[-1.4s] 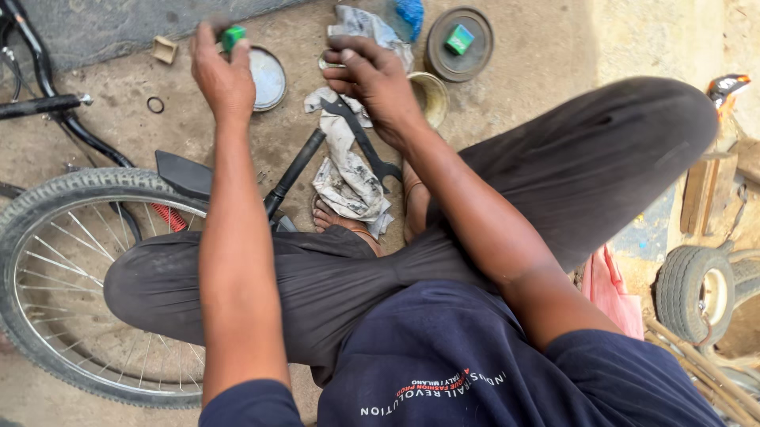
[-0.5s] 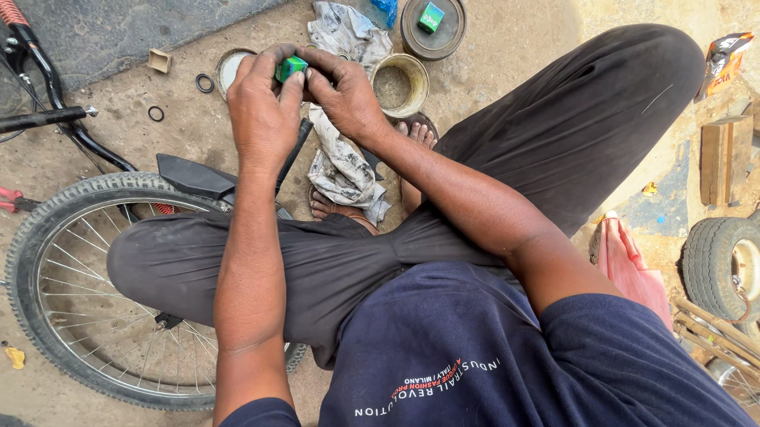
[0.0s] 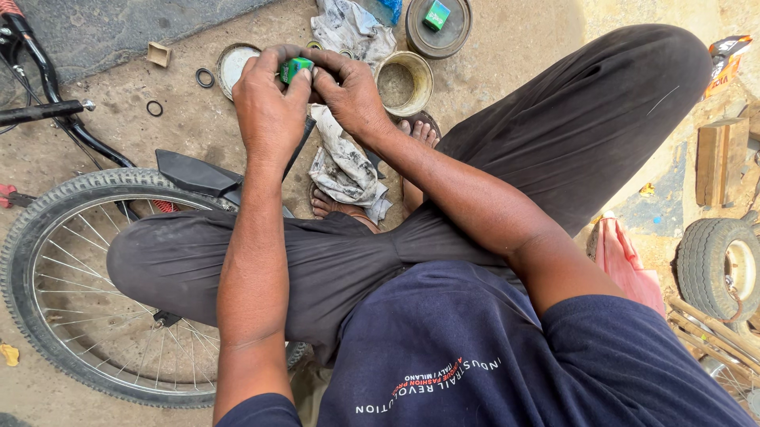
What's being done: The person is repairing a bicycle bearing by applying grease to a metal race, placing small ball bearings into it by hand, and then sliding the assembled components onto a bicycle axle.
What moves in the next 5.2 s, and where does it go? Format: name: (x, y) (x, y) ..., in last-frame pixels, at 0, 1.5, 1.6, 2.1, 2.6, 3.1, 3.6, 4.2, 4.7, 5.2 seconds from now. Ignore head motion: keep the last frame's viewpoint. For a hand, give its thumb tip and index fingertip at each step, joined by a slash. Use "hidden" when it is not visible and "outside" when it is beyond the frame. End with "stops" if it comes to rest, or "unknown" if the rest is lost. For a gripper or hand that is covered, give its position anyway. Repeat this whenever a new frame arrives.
small green box sleeve: (296, 70) (281, 55) (281, 56) (280, 61) (281, 54) (285, 60) (285, 55) (281, 61) (268, 36) (284, 101)
small cardboard inner tray: hidden hidden hidden hidden (295, 51) (299, 56) (303, 62) (302, 70) (300, 51) (325, 37)
blue plastic packet of ball bearings: hidden hidden hidden hidden hidden hidden hidden (302, 69) (301, 51) (325, 36)
left hand: (301, 71)/(293, 51) (295, 61)/(276, 37) (294, 63)/(278, 44) (274, 39)/(264, 35) (301, 63)/(279, 37) (315, 80)/(277, 37) (307, 70)/(277, 47) (300, 61)/(273, 55) (268, 43)/(268, 33) (293, 109)/(273, 93)
right hand: (312, 71)/(300, 53) (301, 80)/(291, 45) (301, 80)/(289, 45) (290, 92)/(287, 37) (299, 83)/(292, 40) (301, 87)/(291, 39) (304, 78)/(292, 40) (307, 79)/(287, 43) (315, 65)/(302, 25) (331, 41)/(325, 14)

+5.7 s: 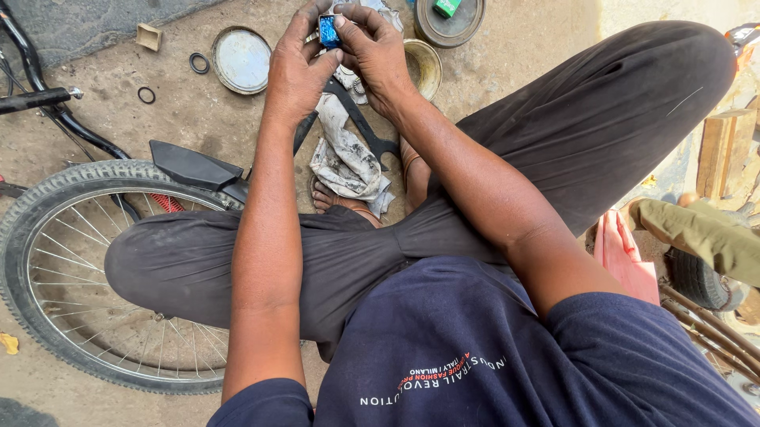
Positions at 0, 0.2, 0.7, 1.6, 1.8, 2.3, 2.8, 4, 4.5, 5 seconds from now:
blue plastic packet of ball bearings: (329, 30) (327, 31) (316, 42) (326, 41) (331, 36) (312, 37) (324, 40) (310, 43) (291, 42) (308, 62)
bunch of small steel balls: hidden hidden hidden hidden hidden hidden hidden (346, 63) (370, 42) (374, 36)
left hand: (340, 54)/(325, 1) (324, 37)/(327, 11) (300, 26)/(313, 21) (318, 36)/(324, 32) (338, 53)/(336, 38) (308, 31)/(317, 32) (318, 36)/(326, 37) (303, 33)/(315, 34) (293, 41)/(292, 33) (306, 67)/(303, 58)
right hand: (341, 22)/(338, 12) (343, 21)/(335, 15) (329, 27)/(326, 30) (341, 16)/(340, 13) (343, 14)/(344, 13) (322, 53)/(326, 43) (329, 49)/(326, 50) (342, 44)/(326, 45) (371, 13)/(357, 17) (377, 5)/(359, 8)

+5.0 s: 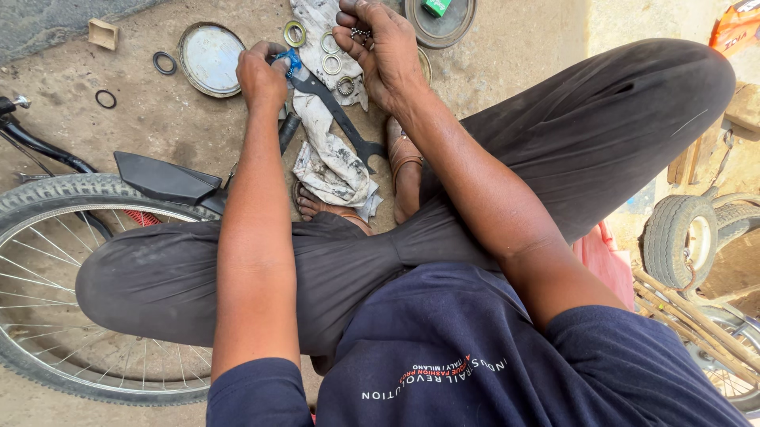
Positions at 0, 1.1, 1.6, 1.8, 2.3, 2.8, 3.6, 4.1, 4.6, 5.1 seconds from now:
blue plastic packet of ball bearings: (289, 61) (268, 67) stops
metal bearing race ring: (331, 64) (331, 64) (332, 69) (332, 71) (334, 82) (344, 89) (314, 71) (312, 71) (309, 70) (331, 91)
bunch of small steel balls: (362, 37) (422, 39) (405, 50) (393, 55) (372, 56) (357, 81) (355, 87) (354, 88) (351, 89) (360, 75)
left hand: (285, 63)/(281, 53) (315, 61)/(327, 49) (324, 62)/(325, 50) (329, 54)/(319, 35) (338, 89)/(309, 51) (356, 102)/(336, 62) (328, 83)/(304, 54) (325, 82)/(298, 52) (325, 83)/(297, 53) (341, 113)/(325, 62)
right hand: (366, 4)/(346, 6) outside outside outside outside outside/(296, 10) (331, 41)/(285, 3) (325, 48)/(284, 14) (324, 48)/(288, 21) (378, 6)/(305, 2)

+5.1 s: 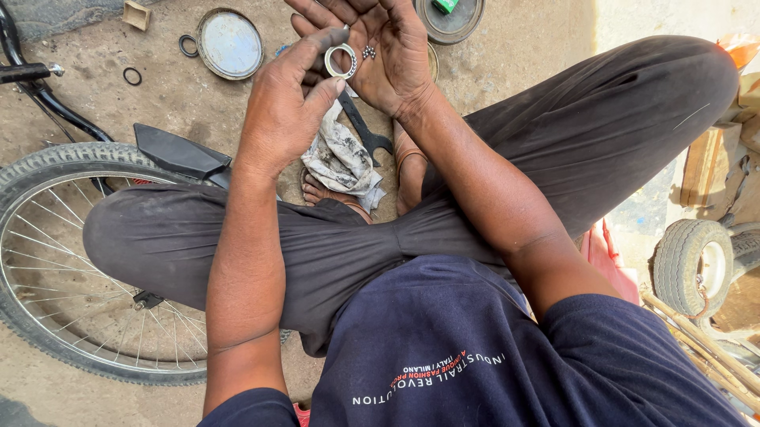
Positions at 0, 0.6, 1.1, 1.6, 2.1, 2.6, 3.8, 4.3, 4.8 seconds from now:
metal bearing race ring: (341, 61) (348, 64) (337, 59) (352, 66) (322, 36) (345, 65) (352, 70) (322, 38) (338, 43)
left hand: (349, 86)/(337, 35) (357, 81)/(342, 36) (340, 77)/(334, 31) (359, 85)/(346, 39) (335, 54)/(316, 14) (356, 84)/(342, 41) (361, 90)/(350, 41) (335, 55)/(314, 12) (345, 50)/(329, 24)
right hand: outside outside outside outside (344, 12)/(319, 8) outside outside (348, 7)/(320, 3) outside

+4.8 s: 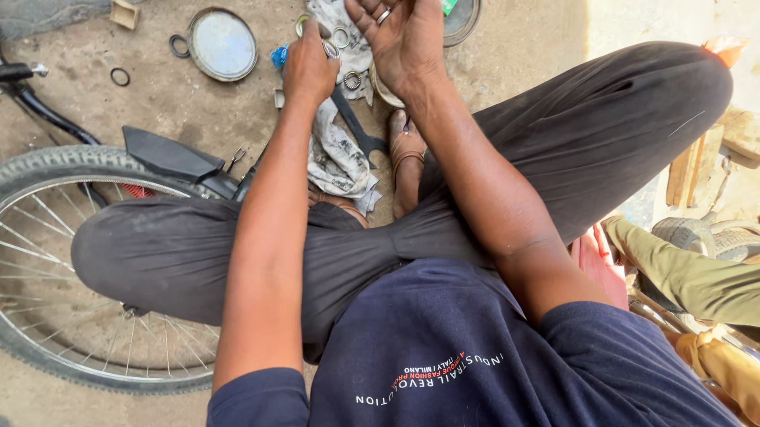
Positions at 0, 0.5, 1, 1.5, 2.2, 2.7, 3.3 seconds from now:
blue plastic packet of ball bearings: (280, 56) (280, 56) (280, 56) (289, 61) (320, 38) (338, 37) (307, 37)
left hand: (338, 58)/(321, 31) (328, 62)/(328, 44) (272, 76)/(251, 47) (291, 82)/(287, 50) (313, 55)/(305, 24) (325, 61)/(321, 22) (310, 51)/(299, 23)
right hand: outside outside (374, 90)/(364, 64) (334, 88)/(334, 54) (329, 45)/(320, 36) (336, 40)/(328, 32) (344, 28)/(327, 28)

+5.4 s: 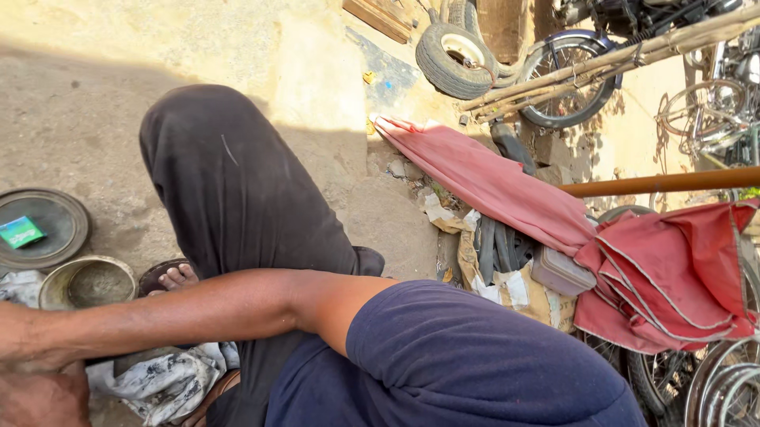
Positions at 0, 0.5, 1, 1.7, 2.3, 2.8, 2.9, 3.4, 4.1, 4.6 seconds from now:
bunch of small steel balls: hidden hidden (1, 385) outside outside outside outside outside outside outside

